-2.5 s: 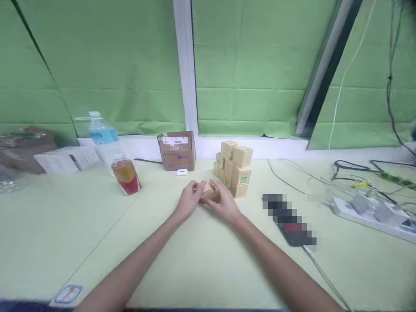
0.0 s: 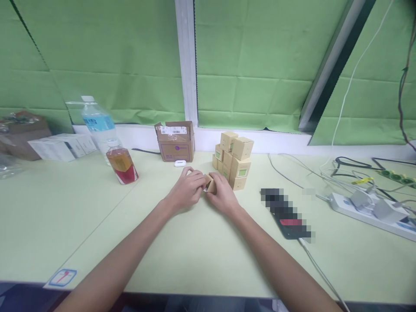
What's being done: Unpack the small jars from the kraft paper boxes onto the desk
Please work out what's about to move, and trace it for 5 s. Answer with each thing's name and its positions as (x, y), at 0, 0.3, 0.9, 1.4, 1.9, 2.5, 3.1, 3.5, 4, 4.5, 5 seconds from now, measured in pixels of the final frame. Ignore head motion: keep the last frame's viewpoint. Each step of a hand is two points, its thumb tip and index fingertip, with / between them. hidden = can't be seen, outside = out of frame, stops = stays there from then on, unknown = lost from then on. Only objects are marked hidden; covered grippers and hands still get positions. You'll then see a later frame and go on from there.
small glass jar with white lid: hidden hidden hidden hidden hidden (197, 171) (204, 195) (204, 196) (205, 199) (204, 195) (199, 195)
green jar cover: hidden hidden hidden hidden hidden (193, 169) (200, 191) (201, 196) (202, 198) (199, 192) (195, 193)
left hand: (198, 187)/(205, 192) (203, 187)/(208, 190) (205, 183)/(207, 185) (205, 184)/(211, 181) (200, 180)/(201, 184) (191, 165)/(188, 170) (200, 186)/(196, 190) (204, 191)/(204, 188) (205, 192)/(204, 189) (205, 196)/(202, 188) (201, 193)/(196, 187)
right hand: (210, 193)/(207, 176) (209, 191)/(209, 175) (209, 189)/(211, 173) (209, 189)/(210, 173) (207, 191)/(207, 175) (204, 187)/(214, 171) (195, 199)/(199, 179) (195, 204)/(195, 186) (195, 206)/(194, 189) (194, 203)/(195, 186) (192, 202)/(193, 186)

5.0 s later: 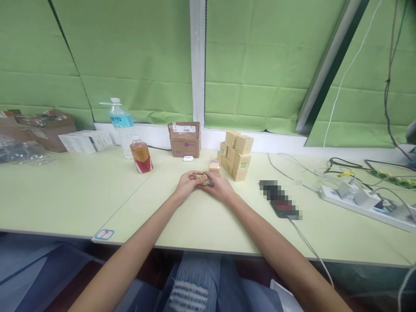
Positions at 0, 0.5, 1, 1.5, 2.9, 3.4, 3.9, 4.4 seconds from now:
left hand: (209, 178)/(205, 175) (203, 174)/(197, 172) (200, 172)/(199, 171) (199, 170)/(200, 172) (205, 176)/(201, 170) (205, 176)/(202, 171) (203, 174)/(203, 173) (203, 173)/(204, 174)
right hand: (201, 187)/(202, 174) (205, 185)/(208, 175) (204, 185)/(209, 169) (204, 180)/(206, 168) (204, 178)/(203, 169) (202, 180)/(201, 171) (200, 180)/(198, 171) (200, 179)/(199, 174)

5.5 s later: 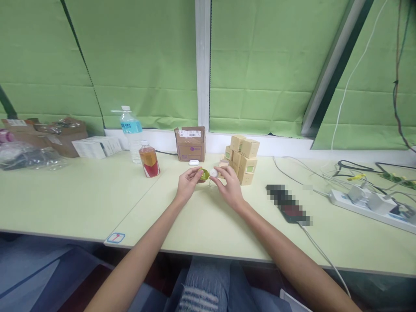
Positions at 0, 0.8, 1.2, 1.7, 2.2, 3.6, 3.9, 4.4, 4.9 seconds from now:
small glass jar with white lid: (213, 174) (211, 180) (216, 178) (215, 178) (214, 181) stops
green jar cover: (205, 175) (207, 179) (213, 176) (213, 177) (212, 180) (211, 180) (212, 180) (212, 180) (196, 178)
left hand: (204, 171)/(204, 169) (207, 174)/(206, 171) (206, 172)/(209, 175) (208, 176)/(210, 178) (209, 178)/(209, 180) (211, 175)/(216, 181) (212, 175)/(217, 181) (211, 176)/(216, 183) (193, 169)/(200, 174)
right hand: (213, 177)/(213, 169) (209, 185)/(209, 173) (210, 182)/(210, 170) (211, 183)/(212, 169) (211, 186)/(210, 173) (209, 185)/(207, 172) (210, 185)/(208, 172) (210, 185)/(208, 171) (203, 186)/(200, 172)

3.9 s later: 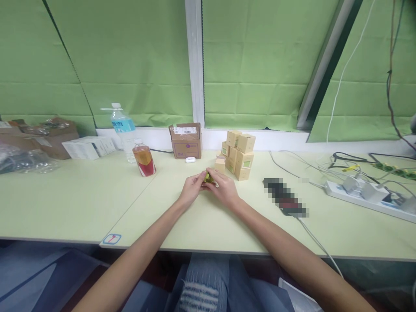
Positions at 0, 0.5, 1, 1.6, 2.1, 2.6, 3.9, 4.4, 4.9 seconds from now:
small kraft paper box: (220, 164) (220, 164) (220, 164) (220, 164) (220, 164) (221, 165) (210, 174) (210, 172) (206, 177)
small glass jar with white lid: (210, 179) (210, 179) (210, 181) (211, 183) (193, 176) hidden (180, 174) stops
green jar cover: (207, 177) (207, 177) (192, 175) (182, 175) hidden hidden (171, 179) stops
left hand: (208, 172)/(214, 178) (207, 173)/(212, 180) (189, 166)/(196, 171) (186, 171)/(185, 169) (200, 180)/(196, 169) (186, 176)/(187, 168) (209, 187)/(205, 166) (211, 182)/(208, 170) (207, 181)/(203, 167)
right hand: (206, 181)/(204, 169) (207, 182)/(204, 168) (199, 183)/(196, 169) (208, 188)/(210, 175) (215, 178)/(211, 171) (222, 173)/(224, 162) (211, 179)/(205, 172) (215, 168)/(214, 164) (208, 185)/(208, 168)

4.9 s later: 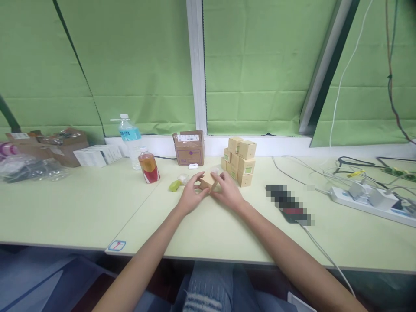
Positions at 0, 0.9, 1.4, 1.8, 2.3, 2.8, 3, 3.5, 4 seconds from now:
left hand: (210, 188)/(206, 174) (212, 185)/(207, 185) (214, 193)/(215, 176) (211, 188)/(209, 175) (209, 189)/(205, 174) (212, 192)/(205, 176) (212, 191)/(205, 178) (211, 187)/(209, 180) (211, 189)/(211, 181)
right hand: (211, 192)/(211, 174) (213, 190)/(207, 175) (215, 195)/(207, 170) (213, 188)/(206, 172) (212, 192)/(203, 179) (224, 185)/(215, 176) (219, 188)/(210, 180) (208, 190)/(206, 180) (212, 189)/(208, 185)

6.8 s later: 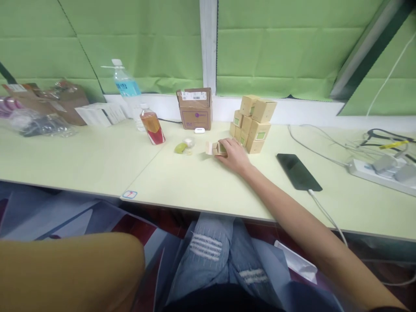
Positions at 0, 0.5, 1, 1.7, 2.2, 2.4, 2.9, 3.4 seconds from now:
small kraft paper box: (220, 149) (222, 148) (222, 144) (224, 146) (219, 146) (216, 142) (216, 139) (220, 147)
right hand: (219, 154)/(218, 144) (219, 154)/(219, 144) (218, 151)/(219, 141) (221, 152)/(221, 142) (222, 152)/(218, 142) (220, 146)/(217, 139) (219, 142)/(218, 144) (226, 135)/(222, 144)

